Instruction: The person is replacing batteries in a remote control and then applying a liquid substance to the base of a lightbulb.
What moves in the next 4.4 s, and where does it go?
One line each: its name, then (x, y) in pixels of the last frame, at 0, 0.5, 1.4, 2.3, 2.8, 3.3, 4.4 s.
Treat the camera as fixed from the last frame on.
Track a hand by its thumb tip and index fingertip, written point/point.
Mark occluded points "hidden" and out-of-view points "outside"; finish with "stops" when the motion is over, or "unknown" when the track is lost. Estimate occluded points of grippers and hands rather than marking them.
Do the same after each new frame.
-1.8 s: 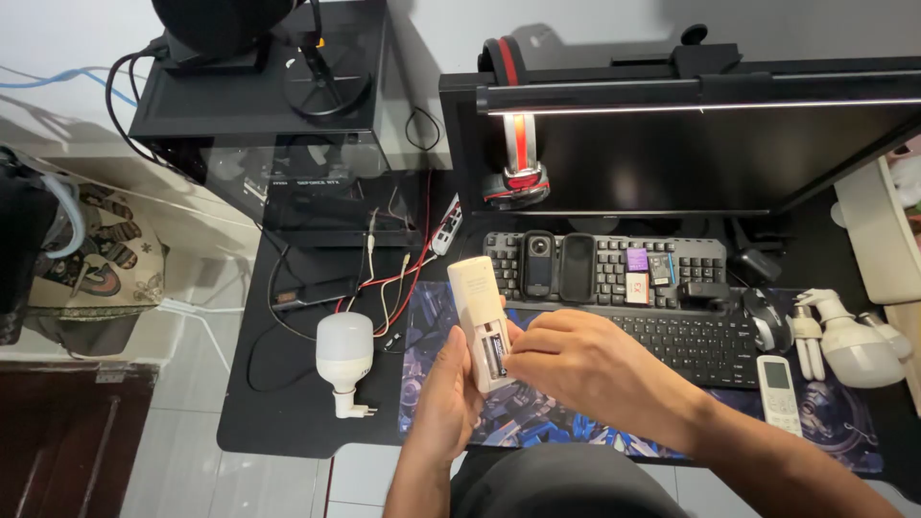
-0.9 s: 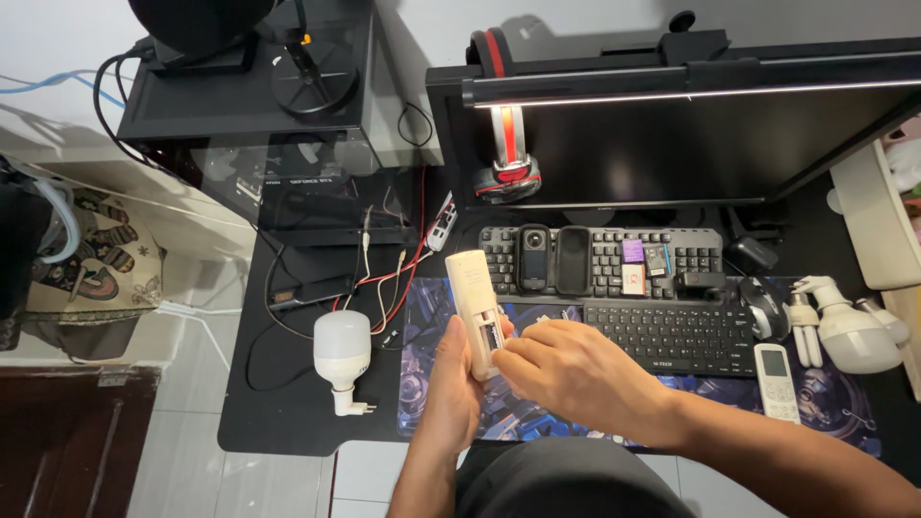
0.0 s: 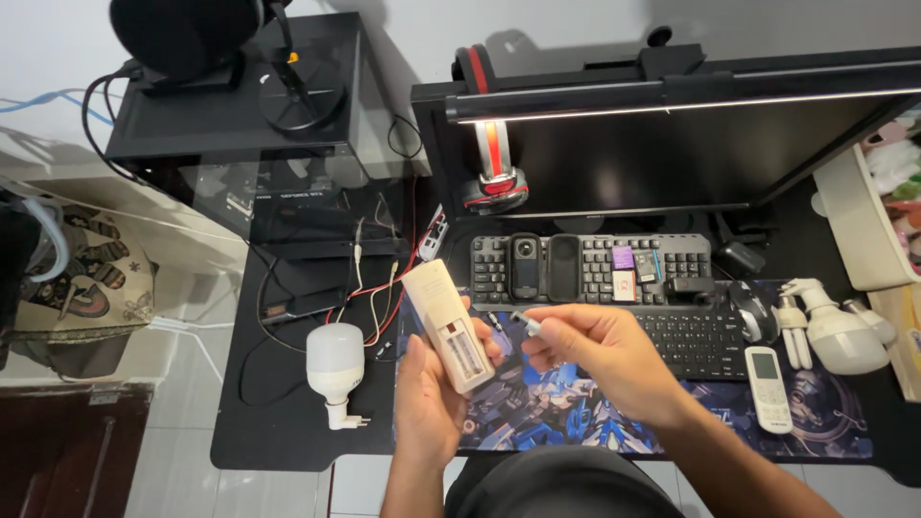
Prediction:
cream remote control: (448, 325) (456, 326) (454, 333) (453, 335) (434, 333) (390, 348) (459, 338)
black AAA battery: (525, 321) (584, 301) (556, 322) (539, 316) stops
black AAA battery: hidden (489, 319) (489, 319) (489, 319) (489, 319) (489, 319) (538, 317)
left hand: (405, 335)/(464, 301) (414, 336)/(473, 302) (415, 341)/(473, 311) (412, 347)/(469, 314) (389, 345)/(453, 311) (335, 367)/(404, 320) (410, 349)/(474, 316)
right hand: (550, 326)/(524, 318) (598, 302)/(564, 301) (565, 326)/(570, 329) (543, 319)/(547, 315) (534, 385)/(534, 379) (506, 347)/(510, 341) (548, 332)/(536, 313)

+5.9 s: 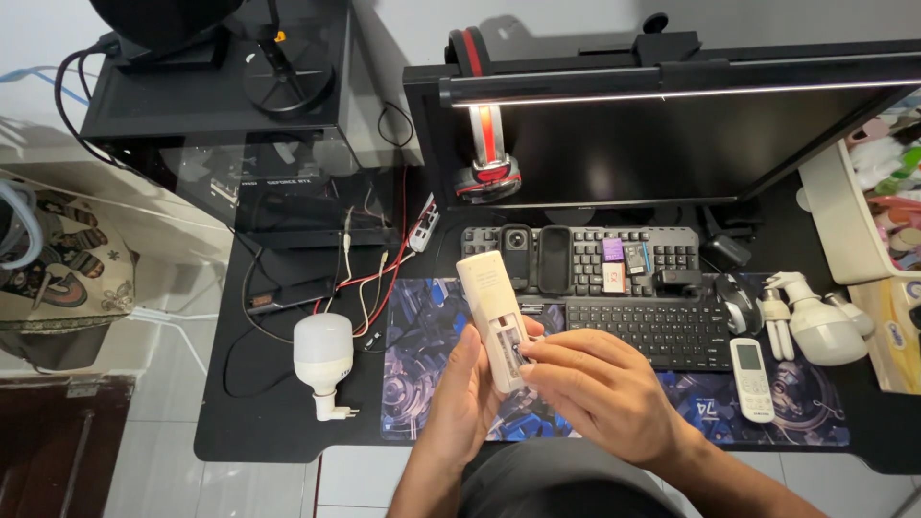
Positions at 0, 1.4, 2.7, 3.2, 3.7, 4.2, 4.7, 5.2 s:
cream remote control: (494, 319) (495, 306) (494, 307) (492, 313) (426, 325) (314, 370) (238, 401) (238, 400)
black AAA battery: (515, 350) (517, 333) (515, 339) (513, 344) (444, 358) (322, 404) (233, 434) (233, 430)
left hand: (462, 327)/(526, 325) (519, 354)/(527, 319) (513, 350)/(521, 318) (510, 356)/(521, 320) (370, 347)/(448, 317) (243, 413)/(333, 347) (166, 455)/(256, 377) (166, 450)/(258, 376)
right hand: (537, 390)/(532, 366) (545, 378)/(532, 353) (532, 370)/(531, 348) (529, 375)/(528, 354) (519, 364)/(517, 334) (388, 364)/(383, 348) (358, 358)/(346, 351) (371, 345)/(367, 343)

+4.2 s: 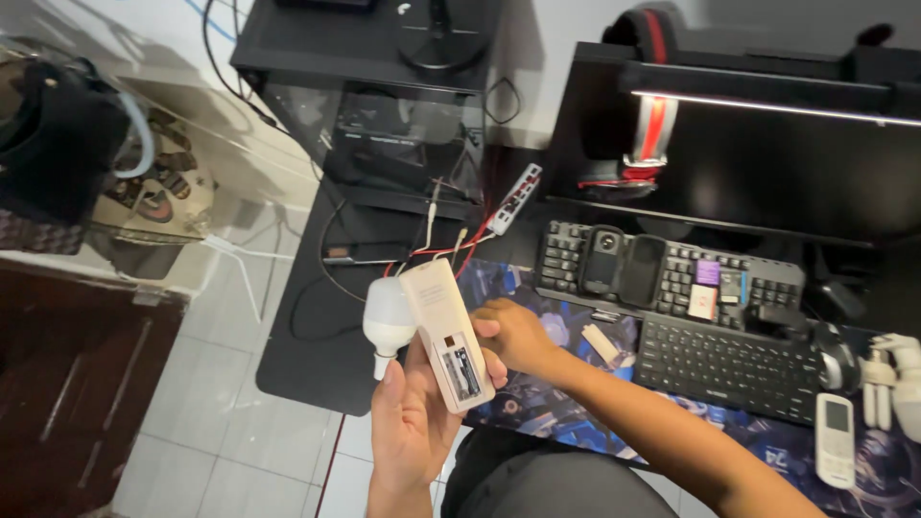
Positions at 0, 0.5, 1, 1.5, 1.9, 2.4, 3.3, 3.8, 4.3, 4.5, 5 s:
cream remote control: (448, 335) (365, 347) (366, 346) (478, 313) (618, 310) (701, 319) (682, 333) (684, 334) (676, 334) (689, 335) (688, 338)
black AAA battery: (466, 371) (384, 380) (386, 377) (494, 348) (630, 348) (712, 359) (696, 380) (697, 383) (698, 385) stops
black AAA battery: hidden hidden hidden (527, 305) (673, 327) (767, 344) (745, 366) (743, 368) (741, 374) (738, 380) (725, 385)
left hand: (382, 360)/(464, 317) (299, 382)/(380, 327) (301, 377)/(382, 327) (417, 326)/(496, 305) (574, 309)/(637, 306) (660, 313)/(712, 305) (646, 335)/(689, 322) (659, 342)/(693, 325) (668, 349)/(689, 330) (682, 344)/(705, 328) (684, 355)/(703, 329)
right hand: (472, 343)/(469, 325) (434, 329)/(423, 319) (449, 319)/(445, 316) (536, 316)/(532, 305) (672, 343)/(671, 328) (749, 359)/(743, 329) (712, 373)/(726, 344) (704, 380)/(709, 345) (709, 381)/(714, 349) (719, 370)/(713, 351) (708, 370)/(702, 358)

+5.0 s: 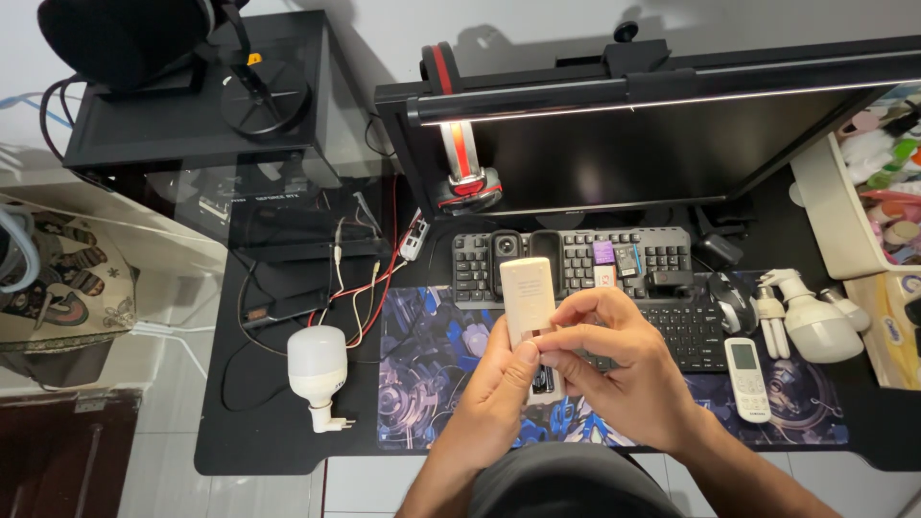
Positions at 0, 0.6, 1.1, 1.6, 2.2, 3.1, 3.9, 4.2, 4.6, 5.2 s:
black AAA battery: (548, 378) (544, 375) (545, 374) (542, 355) (541, 362) (539, 357) (540, 368) stops
left hand: (527, 348)/(547, 317) (520, 340)/(543, 315) (520, 339)/(543, 316) (520, 340)/(537, 306) (530, 367)/(529, 296) (538, 365)/(530, 296) (531, 369)/(533, 299) (533, 371)/(536, 304) (534, 371)/(542, 303) (537, 369)/(545, 304)
right hand: (549, 356)/(539, 347) (551, 361)/(536, 344) (548, 360)/(534, 344) (561, 334)/(551, 289) (543, 357)/(532, 298) (545, 358)/(532, 304) (550, 351)/(528, 310) (544, 359)/(523, 312) (549, 351)/(520, 312) (546, 351)/(521, 312)

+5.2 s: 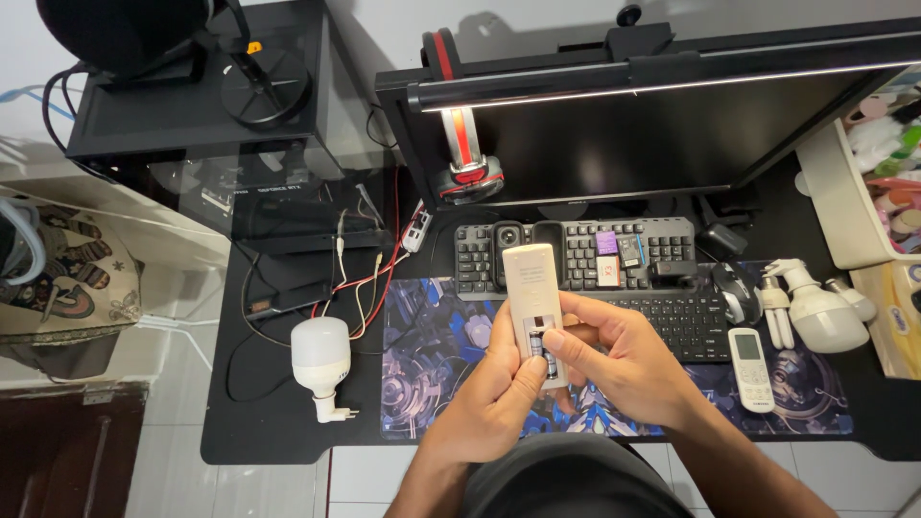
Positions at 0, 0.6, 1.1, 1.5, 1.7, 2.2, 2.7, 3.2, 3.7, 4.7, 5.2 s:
cream remote control: (535, 317) (525, 315) (472, 319) (464, 321) (463, 319) (465, 305) (490, 308) (491, 310) (488, 306) (491, 319) (493, 321)
cream battery cover: hidden hidden hidden hidden (522, 325) (545, 285) (524, 332) (518, 333) (516, 333) (519, 347) (521, 348)
black AAA battery: (550, 360) (539, 353) (488, 352) (484, 354) (483, 352) (491, 337) hidden hidden hidden hidden hidden
black AAA battery: (538, 351) (528, 348) (477, 355) (473, 358) (473, 356) (481, 342) (517, 349) hidden hidden hidden hidden
left hand: (542, 357)/(550, 293) (533, 352)/(535, 293) (430, 336)/(484, 301) (426, 343)/(477, 304) (442, 342)/(472, 300) (462, 332)/(469, 283) (500, 339)/(509, 291) (503, 344)/(514, 297) (503, 341)/(512, 292) (507, 359)/(502, 285) (515, 362)/(510, 290)
right hand: (552, 340)/(526, 301) (542, 339)/(519, 299) (530, 322)/(533, 306) (525, 346)/(515, 330) (527, 344)/(523, 333) (550, 311)/(553, 278) (544, 370)/(539, 335) (534, 373)/(530, 333) (526, 366)/(524, 327) (550, 383)/(536, 350) (557, 373)/(539, 349)

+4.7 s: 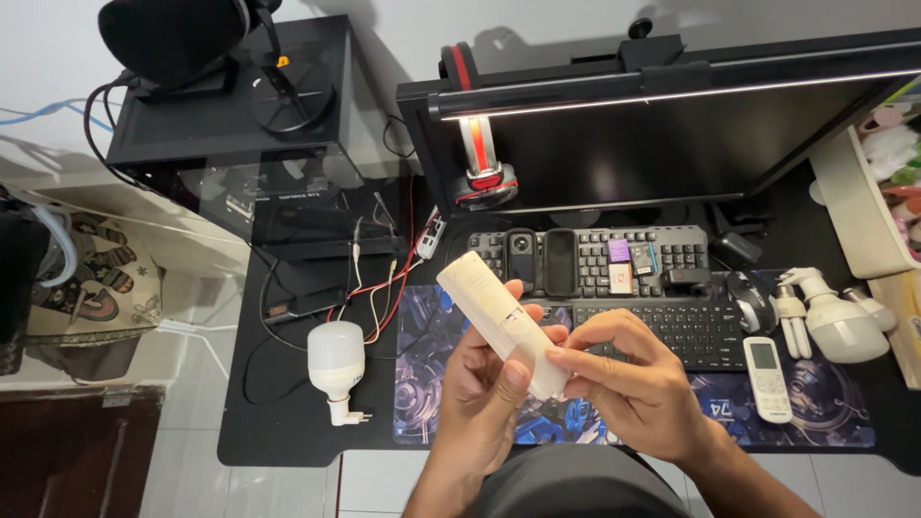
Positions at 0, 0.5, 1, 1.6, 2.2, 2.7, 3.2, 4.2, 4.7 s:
cream remote control: (505, 325) (506, 327) (504, 325) (509, 323) (508, 304) (530, 309) (632, 357) (700, 385) (707, 382)
left hand: (520, 364)/(515, 292) (528, 367)/(524, 298) (530, 367)/(525, 297) (537, 369)/(533, 299) (512, 330)/(509, 287) (523, 327)/(528, 297) (642, 367)/(644, 349) (639, 391)/(633, 377) (601, 391)/(594, 370)
right hand: (563, 390)/(549, 356) (569, 380)/(552, 355) (570, 373)/(549, 352) (568, 373)/(548, 351) (539, 375)/(540, 322) (578, 358)/(550, 330) (655, 386)/(689, 336) (743, 398)/(725, 359) (628, 379)/(622, 335)

